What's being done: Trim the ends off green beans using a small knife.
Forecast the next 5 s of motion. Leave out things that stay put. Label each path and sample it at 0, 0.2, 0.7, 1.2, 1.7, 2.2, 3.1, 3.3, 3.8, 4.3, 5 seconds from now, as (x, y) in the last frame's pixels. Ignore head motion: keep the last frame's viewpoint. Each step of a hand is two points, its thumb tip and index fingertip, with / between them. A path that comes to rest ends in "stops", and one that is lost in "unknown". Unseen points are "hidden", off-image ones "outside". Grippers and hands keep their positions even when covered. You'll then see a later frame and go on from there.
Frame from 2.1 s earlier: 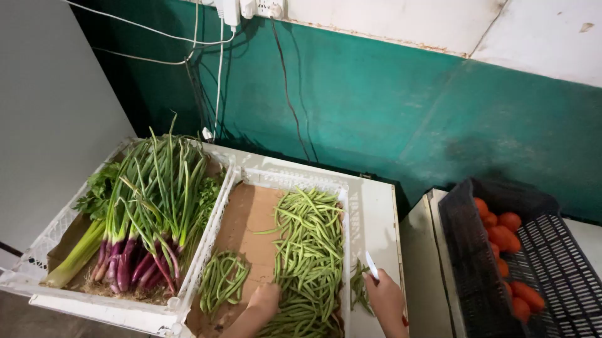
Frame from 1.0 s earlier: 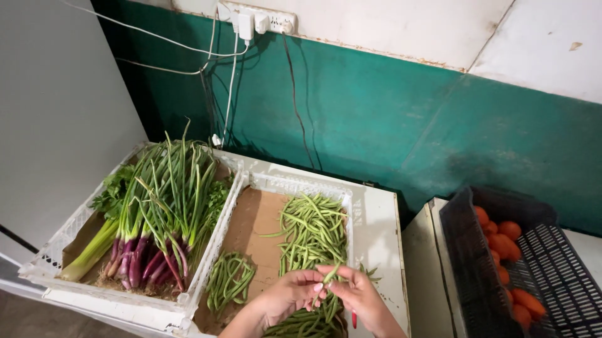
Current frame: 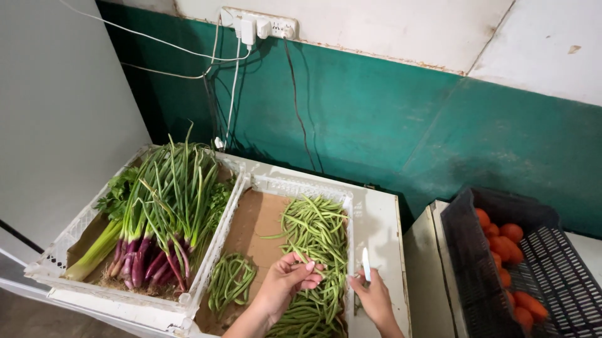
small red-handled knife: (368, 274) (352, 281) (337, 278) (336, 274) (363, 274) (362, 267) (339, 266) (339, 268) (353, 299) (373, 284) (372, 267)
green bean: (307, 265) (310, 265) (317, 268) (316, 269) (303, 260) (314, 270) (323, 276) (324, 277) (300, 275) hidden hidden
left hand: (309, 265)/(312, 264) (310, 265)/(312, 262) (316, 270)/(318, 267) (312, 266)/(316, 267) (304, 266)/(307, 264) (313, 276)/(311, 276) (318, 283)/(314, 277) (318, 285)/(314, 278) (297, 274)/(295, 271) (225, 281)/(219, 267) (287, 298)/(279, 291)
right hand: (350, 278)/(361, 273) (333, 279)/(340, 279) (334, 279)/(334, 281) (337, 278)/(324, 273) (357, 276)/(365, 281) (354, 271)/(353, 271) (340, 270)/(339, 286) (340, 270)/(342, 289) (348, 267)/(350, 291) (367, 288)/(374, 291) (371, 273)/(370, 271)

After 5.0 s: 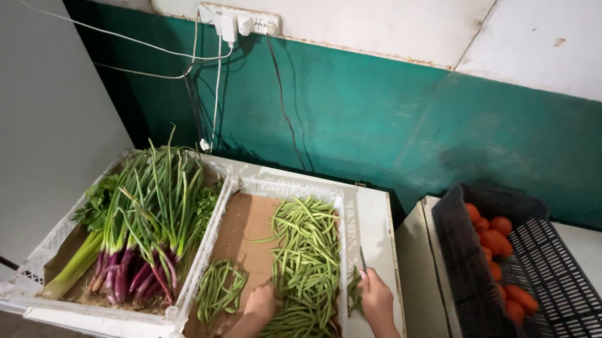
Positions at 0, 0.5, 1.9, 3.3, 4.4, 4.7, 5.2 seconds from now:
small red-handled knife: (364, 268) (331, 279) (318, 297) (364, 288) (373, 286) stops
left hand: (279, 302)/(271, 296) (304, 284)/(302, 284) (298, 272)/(304, 267) (209, 285)/(211, 274) (250, 306)/(247, 298) (231, 299)/(231, 294) outside/(248, 331)
right hand: (363, 273)/(362, 272) (321, 286)/(321, 287) (319, 293)/(324, 313) (359, 291)/(365, 297) (366, 292)/(374, 295) stops

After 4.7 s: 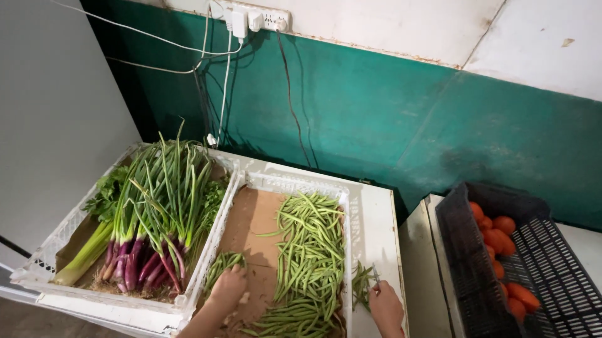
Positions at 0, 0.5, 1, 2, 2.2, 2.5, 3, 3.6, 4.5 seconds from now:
small red-handled knife: (377, 281) (378, 281) (367, 269) (344, 273) (345, 277) (362, 269) (359, 270) (378, 276) (353, 272)
green bean: hidden hidden (288, 290) (324, 272) (322, 275) (319, 271) (321, 275) hidden hidden
left hand: (237, 289)/(238, 284) (252, 332)/(253, 322) (288, 293)/(281, 293) (315, 276)/(318, 272) (315, 278)/(319, 278) (318, 273)/(320, 273) (322, 282)/(316, 281) (319, 322)/(312, 313) (299, 263)/(303, 260)
right hand: (371, 289)/(377, 292) (371, 288)/(377, 291) (355, 274)/(360, 272) (326, 278)/(326, 259) (328, 275)/(325, 267) (341, 266)/(340, 265) (342, 262)/(336, 262) (365, 279)/(373, 276) (328, 283)/(340, 272)

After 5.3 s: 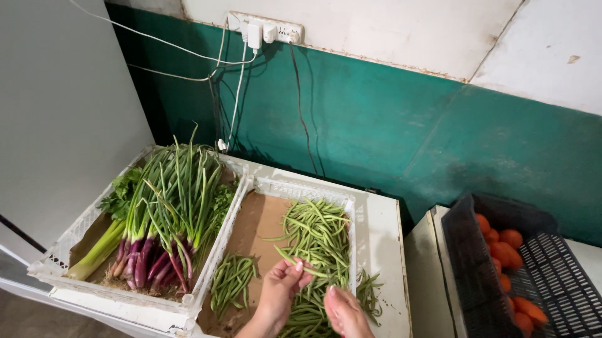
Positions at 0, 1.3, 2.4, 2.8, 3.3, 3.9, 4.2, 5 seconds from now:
small red-handled knife: (336, 294) (383, 294) (352, 289) (357, 274) (362, 273) stops
left hand: (299, 266)/(303, 265) outside/(257, 322) (324, 276)/(330, 276) (319, 272)/(328, 272) (227, 273)/(225, 267) (295, 297)/(285, 284) (300, 299)/(290, 285) (329, 290)/(330, 287)
right hand: (332, 290)/(333, 310) (378, 299)/(379, 298) (334, 285)/(336, 284) (335, 288)/(346, 278) (350, 282)/(351, 279) (350, 280)/(352, 278) (352, 281)/(353, 278) (347, 271)/(347, 258)

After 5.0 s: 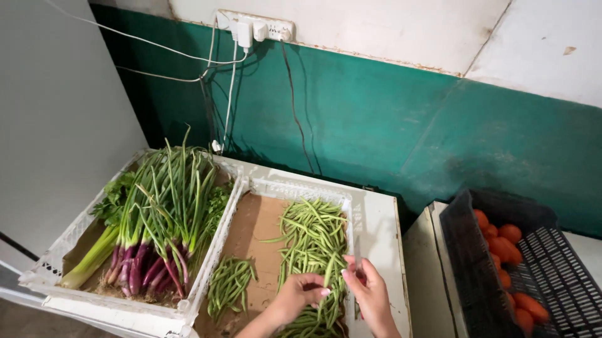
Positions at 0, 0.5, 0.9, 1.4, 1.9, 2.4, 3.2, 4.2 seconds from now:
small red-handled knife: (359, 272) (357, 281) (349, 285) (343, 283) (342, 285) (344, 296) (362, 263) (350, 293)
green bean: (328, 272) (325, 270) (308, 264) (305, 264) (305, 264) (278, 258) (310, 287) (332, 283)
left hand: (327, 293)/(328, 289) (325, 293)/(321, 290) (307, 265)/(313, 260) (309, 267)/(310, 261) (309, 267)/(312, 262) (284, 256)/(288, 256) (314, 280)/(315, 286) (329, 301)/(332, 298)
right hand: (345, 273)/(345, 260) (349, 264)/(341, 261) (331, 287)/(337, 277) (341, 271)/(337, 285) (343, 271)/(340, 287) (347, 281)/(347, 304) (354, 269)/(357, 265) (336, 278)/(331, 275)

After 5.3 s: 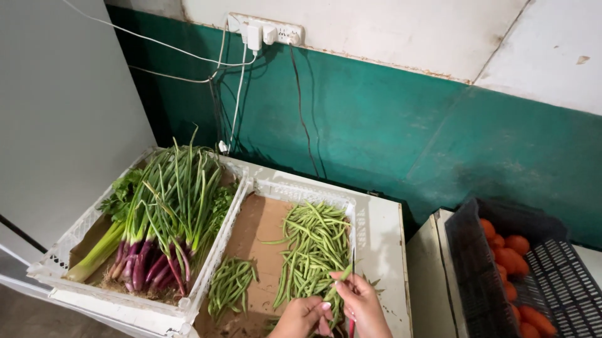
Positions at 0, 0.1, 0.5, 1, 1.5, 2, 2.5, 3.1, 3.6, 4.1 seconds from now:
small red-handled knife: (353, 291) (356, 293) (387, 264) (382, 278) (343, 279) (349, 287) (360, 288) (360, 292) (361, 290) (333, 279)
green bean: (337, 284) (339, 289) (379, 268) hidden hidden hidden hidden hidden hidden hidden
long green bean: hidden hidden hidden hidden hidden (315, 275) (327, 278) (339, 279) (342, 283) hidden
left hand: (327, 305)/(328, 319) (328, 310)/(330, 320) (293, 296)/(288, 293) (288, 336)/(280, 322) (287, 306)/(285, 304) (288, 265)/(296, 269) (307, 297)/(308, 303) (326, 310)/(334, 316) (323, 327)/(319, 333) (241, 282)/(243, 279)
right hand: (340, 283)/(334, 276) (342, 285)/(337, 280) (376, 263)/(384, 269) (372, 282)/(380, 284) (340, 293)/(340, 285) (334, 290)/(331, 282) (350, 268)/(344, 269) (359, 256)/(351, 258) (361, 260)/(347, 257) (327, 289)/(334, 289)

